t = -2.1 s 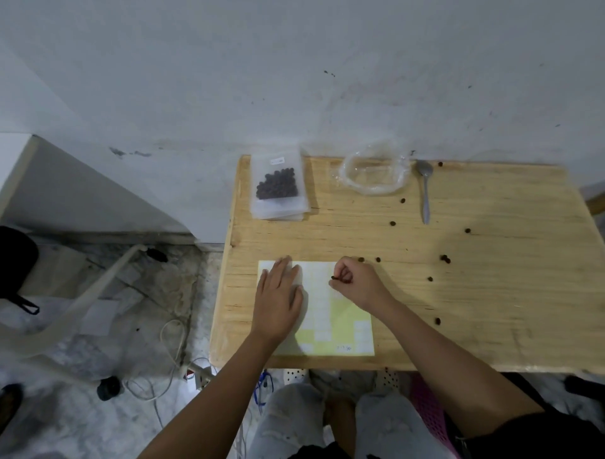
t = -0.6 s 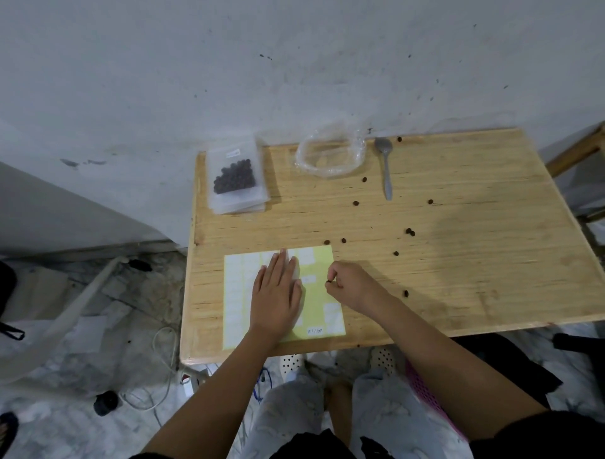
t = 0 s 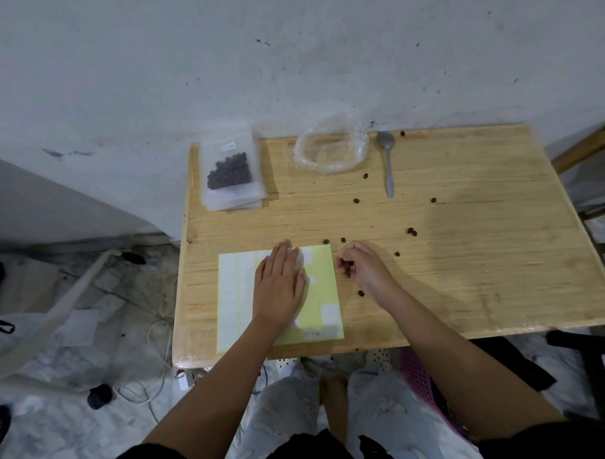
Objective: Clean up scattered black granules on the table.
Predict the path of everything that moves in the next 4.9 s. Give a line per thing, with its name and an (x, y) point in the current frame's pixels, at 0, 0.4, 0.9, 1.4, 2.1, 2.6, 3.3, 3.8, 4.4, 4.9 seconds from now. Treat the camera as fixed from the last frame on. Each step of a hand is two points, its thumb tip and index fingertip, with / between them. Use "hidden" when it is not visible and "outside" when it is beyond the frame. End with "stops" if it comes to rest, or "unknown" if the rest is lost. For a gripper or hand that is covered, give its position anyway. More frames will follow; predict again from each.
left hand: (300, 271)/(296, 253) (299, 271)/(295, 251) (300, 270)/(295, 249) (300, 271)/(295, 251) (300, 271)/(294, 249) (302, 273)/(296, 250) (331, 272)/(327, 250) (331, 278)/(327, 252) stops
right hand: (342, 255)/(342, 258) (324, 241)/(327, 239) (337, 234)/(338, 241) (342, 239)/(345, 237) (347, 246)/(347, 247) (357, 247)/(351, 251) (401, 270)/(406, 283) (361, 293)/(362, 292) (371, 278)/(370, 284) (349, 243)/(351, 236)

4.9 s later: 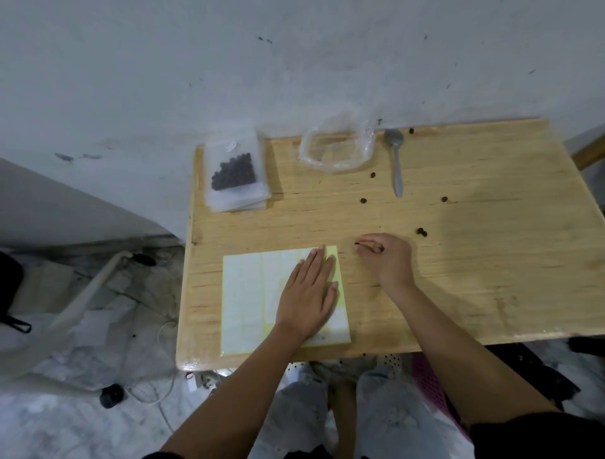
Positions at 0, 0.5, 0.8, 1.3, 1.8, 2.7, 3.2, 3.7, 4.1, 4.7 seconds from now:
left hand: (333, 281)/(329, 253) (338, 279)/(331, 257) (369, 275)/(357, 246) (370, 278)/(357, 247) (375, 263)/(361, 239) (384, 239)/(366, 224) (388, 237)/(366, 216) stops
right hand: (356, 244)/(358, 236) (374, 237)/(372, 241) (438, 262)/(433, 265) (412, 301)/(425, 306) (434, 254)/(430, 267) (437, 237)/(440, 243) (436, 213)/(432, 216) (424, 230)/(429, 231) (438, 221)/(437, 226) (426, 235)/(428, 236)

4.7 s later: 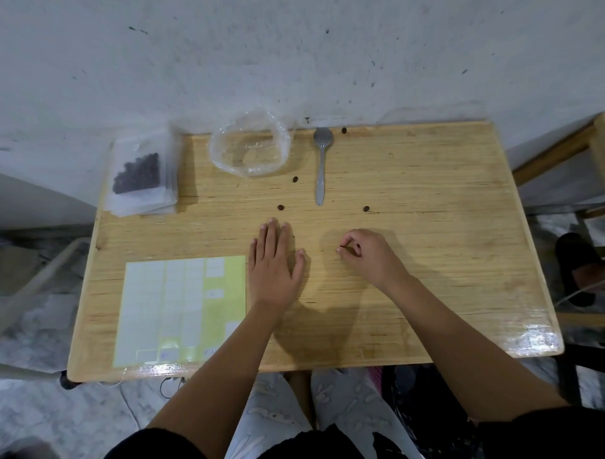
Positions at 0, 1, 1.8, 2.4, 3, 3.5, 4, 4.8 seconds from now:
black granule: (366, 208) (366, 208) (335, 204) hidden hidden hidden hidden hidden
left hand: (299, 250)/(282, 221) (299, 251)/(282, 222) (299, 250)/(283, 222) (299, 250)/(284, 222) (299, 250)/(283, 222) (299, 249)/(282, 221) (291, 240)/(263, 207) (281, 236)/(258, 197)
right hand: (339, 249)/(342, 250) (343, 212)/(341, 211) (334, 202)/(336, 205) (387, 197)/(389, 206) (365, 211)/(366, 202) (369, 204)/(368, 209) (284, 198)/(286, 197) (285, 197)/(285, 202)

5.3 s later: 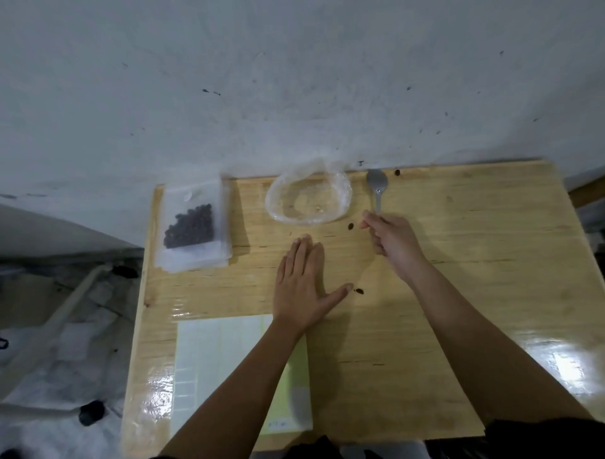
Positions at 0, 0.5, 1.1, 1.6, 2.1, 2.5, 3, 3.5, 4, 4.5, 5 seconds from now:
left hand: (350, 282)/(316, 238) (351, 282)/(315, 240) (350, 283)/(317, 238) (349, 286)/(317, 240) (348, 285)/(317, 241) (345, 280)/(325, 252) (369, 264)/(337, 226) (366, 262)/(335, 228) (367, 262)/(336, 227) (336, 251)/(337, 245) (283, 200)/(270, 172)
right hand: (364, 213)/(359, 227) (348, 225)/(349, 218) (368, 233)/(365, 242) (390, 275)/(386, 291) (354, 298)/(356, 287) (407, 261)/(402, 271) (422, 184)/(411, 198) (395, 168)/(398, 167) (405, 178)/(402, 184) (417, 228)/(412, 234) (408, 247)/(407, 259)

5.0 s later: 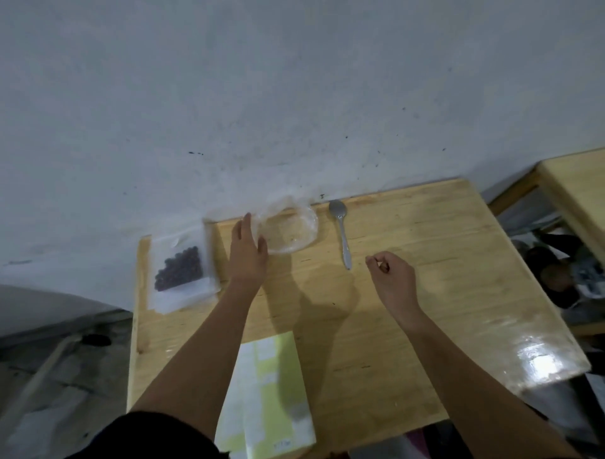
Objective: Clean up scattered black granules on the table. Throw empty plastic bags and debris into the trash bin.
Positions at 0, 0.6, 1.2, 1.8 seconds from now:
empty clear plastic bag: (285, 226) (426, 197) outside (515, 436)
left hand: (261, 234)/(247, 213) (390, 194)/(389, 165) outside (507, 419)/(506, 407)
right hand: (370, 257)/(371, 268) (495, 243)/(492, 260) outside outside

